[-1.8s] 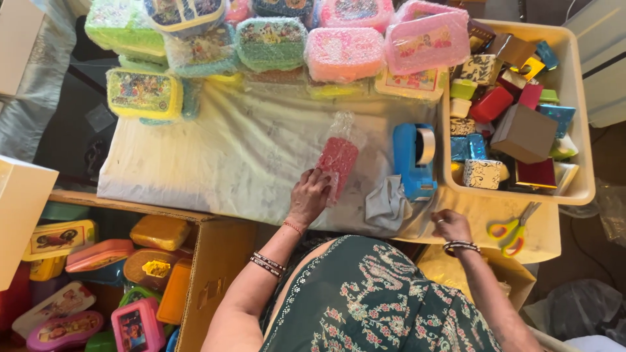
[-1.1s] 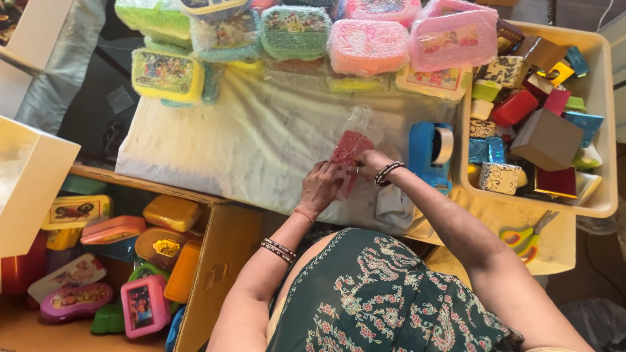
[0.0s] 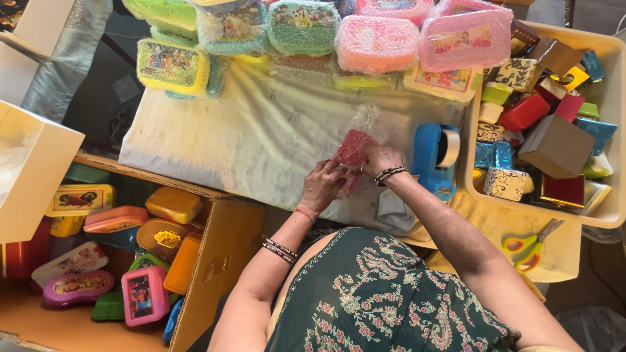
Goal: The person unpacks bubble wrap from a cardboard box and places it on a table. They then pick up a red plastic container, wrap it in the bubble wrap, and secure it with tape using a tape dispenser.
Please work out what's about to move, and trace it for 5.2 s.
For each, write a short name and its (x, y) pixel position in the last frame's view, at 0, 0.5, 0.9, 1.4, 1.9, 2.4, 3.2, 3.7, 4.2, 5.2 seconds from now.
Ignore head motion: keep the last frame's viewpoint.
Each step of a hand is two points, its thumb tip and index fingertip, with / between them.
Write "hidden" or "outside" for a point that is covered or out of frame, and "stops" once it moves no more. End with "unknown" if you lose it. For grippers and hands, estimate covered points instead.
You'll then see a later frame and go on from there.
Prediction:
red plastic container in bubble wrap: (354, 154) (355, 154) (354, 159) (352, 165) (356, 156) (364, 159) (367, 160) (367, 168) stops
left hand: (343, 180)/(344, 171) (342, 180)/(345, 169) (342, 167)/(329, 149) (343, 159)/(335, 150) (334, 167)/(349, 178) (345, 178)/(346, 178) (350, 205)/(348, 195) (335, 201)/(339, 198) (355, 223)/(358, 202) (357, 224)/(356, 219)
right hand: (355, 171)/(369, 156) (384, 164)/(395, 163) (373, 162)/(376, 159) (370, 162)/(370, 151) (376, 166)/(384, 163) (387, 165)/(391, 151) (370, 209)/(372, 196) (378, 216)/(379, 201) (371, 218)/(371, 213) (364, 220)/(370, 211)

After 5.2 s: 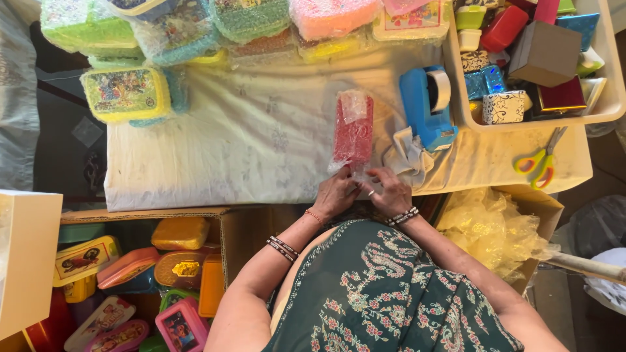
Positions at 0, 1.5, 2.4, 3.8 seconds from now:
left hand: (360, 190)/(357, 185) (353, 205)/(348, 202) (361, 191)/(361, 188) (346, 146)/(339, 144)
right hand: (366, 184)/(369, 174) (369, 159)/(358, 144) (362, 164)/(356, 142) (371, 161)/(358, 142)

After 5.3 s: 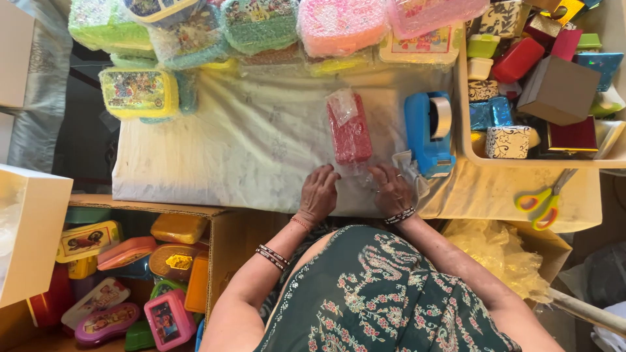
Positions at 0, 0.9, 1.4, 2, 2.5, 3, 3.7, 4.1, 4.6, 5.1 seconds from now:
red plastic container in bubble wrap: (348, 129) (346, 126) (351, 142) (362, 153) (362, 163) (368, 168) (368, 169) (371, 167) (374, 164) (373, 161)
left hand: (331, 186)/(337, 176) (349, 170)/(345, 160) (340, 132)/(339, 133) (346, 152)/(349, 122) (344, 144)/(352, 131) (368, 161)/(364, 150) (357, 152)/(361, 144) (356, 159)/(353, 140) (384, 183)/(360, 127) (375, 174)/(361, 135)
right hand: (382, 183)/(370, 168) (355, 169)/(355, 163) (348, 160)/(367, 129) (368, 163)/(369, 136) (370, 168)/(366, 138) (383, 157)/(376, 154) (372, 167)/(378, 153) (378, 157)/(391, 148) (379, 154)/(398, 139) (381, 154)/(395, 138)

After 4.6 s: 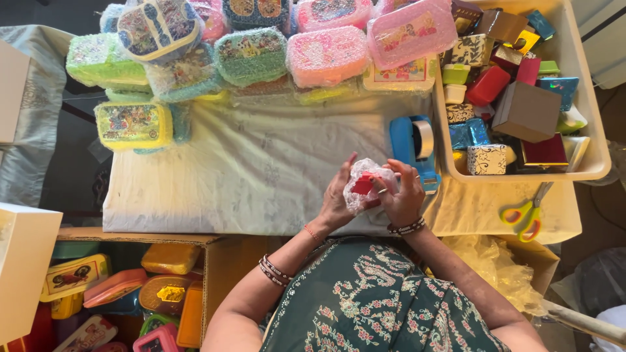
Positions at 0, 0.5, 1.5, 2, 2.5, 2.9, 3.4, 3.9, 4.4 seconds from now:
left hand: (380, 204)/(353, 153) (371, 195)/(354, 160) (369, 177)/(354, 161) (364, 175)/(352, 162) (362, 174)/(351, 161) (359, 172)/(344, 159) (361, 172)/(346, 160) (360, 174)/(343, 163) (355, 186)/(346, 170)
right hand: (373, 177)/(389, 162) (374, 176)/(385, 161) (393, 176)/(397, 164) (376, 190)/(373, 186) (377, 186)/(382, 167) (371, 187)/(382, 166) (371, 188)/(378, 165) (373, 191)/(373, 171) (374, 189)/(370, 170)

